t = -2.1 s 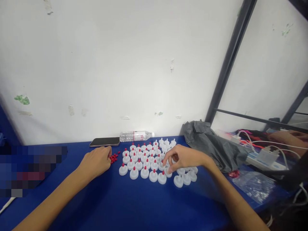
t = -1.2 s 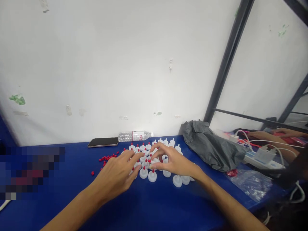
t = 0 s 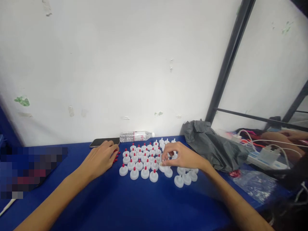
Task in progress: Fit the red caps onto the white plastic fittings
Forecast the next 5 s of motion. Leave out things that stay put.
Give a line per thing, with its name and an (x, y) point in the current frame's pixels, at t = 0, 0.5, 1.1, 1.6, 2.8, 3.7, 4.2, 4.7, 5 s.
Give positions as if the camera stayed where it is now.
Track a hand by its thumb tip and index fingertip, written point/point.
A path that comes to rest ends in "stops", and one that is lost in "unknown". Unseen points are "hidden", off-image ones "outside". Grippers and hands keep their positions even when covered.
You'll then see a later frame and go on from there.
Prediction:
white plastic fitting: (164, 166) (162, 177) stops
white plastic fitting: (154, 176) (154, 176) (154, 173) (155, 165) (155, 171) (154, 176) stops
white plastic fitting: (162, 166) (162, 166) (162, 166) (162, 166) (162, 166) (162, 166) (162, 165) (159, 155) (158, 156)
small red cap: (154, 171) (154, 171) (156, 166) (152, 164) hidden hidden hidden hidden hidden
left hand: (116, 150)/(117, 153) (106, 156)/(112, 154) (111, 148)/(115, 148) unknown
right hand: (162, 166)/(164, 164) (161, 175)/(160, 170) (156, 169)/(157, 168) (152, 168)/(153, 162) (153, 177)/(152, 173) (157, 159)/(157, 161) (159, 163)/(162, 162) (160, 153)/(161, 154) (156, 159)/(158, 154)

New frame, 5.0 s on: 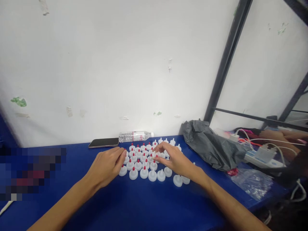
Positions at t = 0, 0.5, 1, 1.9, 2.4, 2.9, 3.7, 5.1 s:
white plastic fitting: (157, 156) (153, 172) (152, 170) (160, 162) (161, 166) hidden hidden hidden
white plastic fitting: (144, 173) (144, 173) (144, 173) (144, 173) (144, 173) (144, 173) (152, 164) (150, 163)
small red cap: (145, 168) (145, 168) (145, 168) (145, 168) (145, 168) (145, 168) (146, 161) hidden
left hand: (124, 153)/(121, 162) (144, 179)/(149, 175) (141, 175)/(143, 182) (89, 160)/(95, 160) (93, 161)/(98, 162) (99, 162)/(102, 162) (125, 155)/(129, 152) (101, 148)/(99, 153)
right hand: (154, 159)/(156, 154) (148, 189)/(149, 169) (145, 182)/(145, 171) (158, 160)/(159, 159) (158, 160)/(159, 160) (155, 163)/(153, 162) (153, 168)/(146, 165) (150, 168)/(149, 166)

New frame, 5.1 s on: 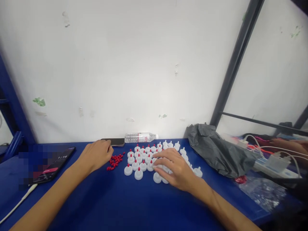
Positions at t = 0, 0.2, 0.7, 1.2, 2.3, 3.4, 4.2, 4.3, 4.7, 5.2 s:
white plastic fitting: (155, 164) (148, 172) (147, 174) (147, 177) stops
white plastic fitting: hidden hidden hidden hidden (155, 159) (164, 150) (159, 169) stops
small red cap: (128, 166) (128, 166) (128, 166) (128, 166) (128, 166) (128, 166) (128, 166) (128, 166) (128, 166) (136, 167)
left hand: (109, 147)/(107, 152) (104, 153)/(104, 157) (101, 159)/(104, 158) (102, 162)/(106, 162) (145, 168)/(148, 161) (116, 140)/(113, 148) (105, 156)/(107, 158) unknown
right hand: (156, 169)/(155, 166) (144, 176)/(145, 172) (148, 177)/(149, 174) (147, 178)/(146, 175) (154, 166)/(150, 157) (163, 150)/(163, 149) (156, 166)/(158, 165) (157, 164)/(158, 164) (157, 162)/(159, 165) (156, 164)/(156, 167)

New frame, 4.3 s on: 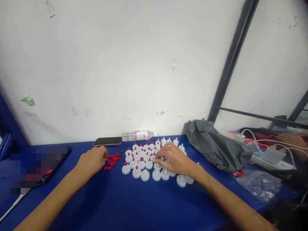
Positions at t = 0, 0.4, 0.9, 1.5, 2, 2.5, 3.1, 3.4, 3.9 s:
white plastic fitting: (126, 169) (126, 169) (127, 169) (152, 168) (161, 150) hidden hidden hidden hidden
small red cap: (126, 164) (126, 164) (134, 165) (145, 168) hidden hidden hidden hidden hidden
right hand: (155, 162)/(157, 162) (155, 160)/(157, 163) (154, 162)/(155, 164) (147, 179)/(145, 167) (157, 155)/(157, 149) (153, 166)/(153, 163) (151, 168)/(150, 166) stops

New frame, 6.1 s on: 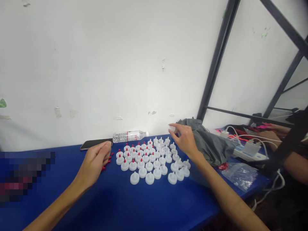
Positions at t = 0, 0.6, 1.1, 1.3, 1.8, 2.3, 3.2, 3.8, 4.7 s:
white plastic fitting: (172, 130) (163, 142) hidden hidden hidden hidden hidden hidden hidden
white plastic fitting: hidden hidden hidden hidden (152, 150) (151, 146) (148, 139) (151, 146) hidden
left hand: (111, 143)/(105, 157) (117, 158)/(121, 158) (117, 158)/(116, 161) (115, 159)/(114, 163) (113, 162)/(112, 166) (117, 153)/(119, 154) unknown
right hand: (171, 130)/(170, 126) (162, 140)/(161, 141) (160, 147)/(159, 149) (160, 149)/(160, 150) (157, 149)/(153, 147) (155, 149)/(151, 142) (147, 143)/(143, 138) (154, 144)/(150, 139) (152, 150)/(153, 150)

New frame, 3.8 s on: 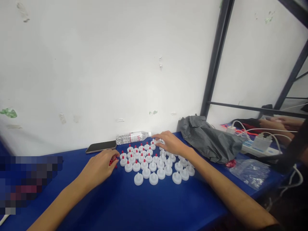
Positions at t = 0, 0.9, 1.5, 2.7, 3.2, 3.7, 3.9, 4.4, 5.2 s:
white plastic fitting: (156, 159) (156, 159) (156, 155) (139, 161) (146, 147) (159, 144) hidden hidden hidden
white plastic fitting: hidden hidden hidden hidden (148, 159) (148, 159) (148, 159) (148, 159) (141, 165)
left hand: (116, 159)/(118, 159) (120, 167)/(118, 168) (120, 159)/(118, 166) (134, 157)/(126, 172) (124, 150)/(114, 164) (120, 162)/(117, 166) (119, 164)/(118, 166) (119, 167)/(118, 168) (133, 166)/(132, 165)
right hand: (156, 144)/(152, 139) (154, 151)/(155, 150) (154, 155)/(155, 153) (138, 164)/(135, 155) (150, 148)/(146, 144) (155, 145)/(153, 142) (153, 150)/(155, 148) (151, 156)/(150, 155) (140, 170)/(134, 163)

